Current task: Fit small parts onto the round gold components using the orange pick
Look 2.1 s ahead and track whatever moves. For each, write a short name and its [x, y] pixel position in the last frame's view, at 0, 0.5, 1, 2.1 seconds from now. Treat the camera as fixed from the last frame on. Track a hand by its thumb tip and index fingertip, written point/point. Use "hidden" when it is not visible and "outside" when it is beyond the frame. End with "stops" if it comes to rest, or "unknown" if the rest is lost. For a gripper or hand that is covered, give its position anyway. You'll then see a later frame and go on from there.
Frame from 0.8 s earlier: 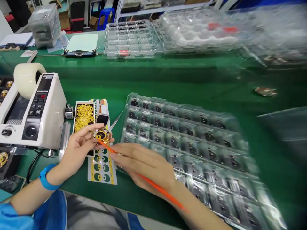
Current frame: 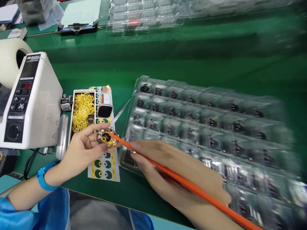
orange pick: [180, 179] [136, 179] hidden [154, 165]
round gold component: [107, 137] [107, 137] [108, 140] [100, 148]
left hand: [113, 144]/[112, 126] [111, 142]/[116, 126] [116, 150]/[118, 131] [111, 153]/[112, 146]
right hand: [129, 155]/[120, 147] [121, 162]/[104, 155] unknown

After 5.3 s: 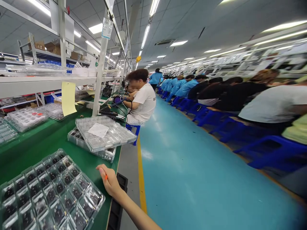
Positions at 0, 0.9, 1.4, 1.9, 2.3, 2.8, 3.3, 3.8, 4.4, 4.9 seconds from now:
orange pick: [105, 174] [111, 124] [53, 218] outside outside outside outside outside [55, 171] [49, 169]
right hand: [99, 168]/[95, 171] [102, 119]/[98, 120] outside outside outside outside outside outside [55, 173]/[55, 174] [45, 186]/[49, 187]

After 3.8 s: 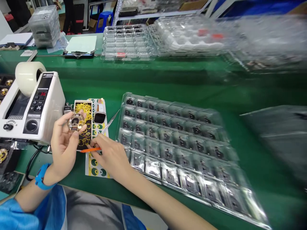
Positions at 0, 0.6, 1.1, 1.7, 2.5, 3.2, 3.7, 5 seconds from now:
orange pick: [91, 150] [194, 113] [212, 103] [135, 145] [137, 141] [130, 142] [130, 143] [154, 168]
round gold component: [76, 123] [81, 126] [84, 126] [105, 139] [111, 142] [110, 144] [108, 142] [103, 146]
small black insert part: hidden hidden [189, 110] [110, 149] [113, 145] [110, 146] [108, 143] hidden
left hand: [79, 129]/[74, 113] [79, 128]/[76, 117] [85, 130]/[83, 117] [114, 144]/[104, 156] [109, 147]/[115, 133] [114, 152]/[116, 139] [115, 144]/[110, 139] [112, 145]/[98, 144]
right hand: [94, 145]/[92, 149] [191, 115]/[186, 116] [178, 115]/[182, 121] [123, 143]/[117, 144] [117, 143]/[120, 153] [117, 143]/[120, 153] [114, 143]/[117, 147] [119, 171]/[104, 171]

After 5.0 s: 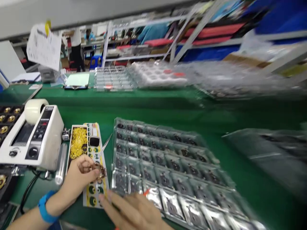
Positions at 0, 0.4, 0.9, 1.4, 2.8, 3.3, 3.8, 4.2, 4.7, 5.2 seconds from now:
orange pick: [143, 195] [121, 190] [121, 191] [119, 190] [131, 181] [129, 179] [127, 177] [122, 172] stops
round gold component: [98, 171] [101, 172] [102, 175] [102, 174] [108, 177] [108, 178] [108, 180] [107, 177] [107, 176] [106, 172]
piece of clear tape: hidden hidden hidden hidden hidden [31, 179] [64, 190] [105, 184] [107, 178] [106, 172]
left hand: [105, 170]/[94, 170] [109, 175]/[103, 168] [106, 177]/[106, 172] [104, 177]/[104, 172] [104, 178]/[112, 170] [15, 175]/[31, 177] [56, 177]/[57, 191] [107, 178]/[102, 190] [104, 178]/[103, 190] [101, 173]/[96, 181]
right hand: [112, 199]/[100, 200] [109, 174]/[106, 171] [109, 176]/[105, 174] [108, 175]/[105, 175] [109, 175]/[110, 190] unknown

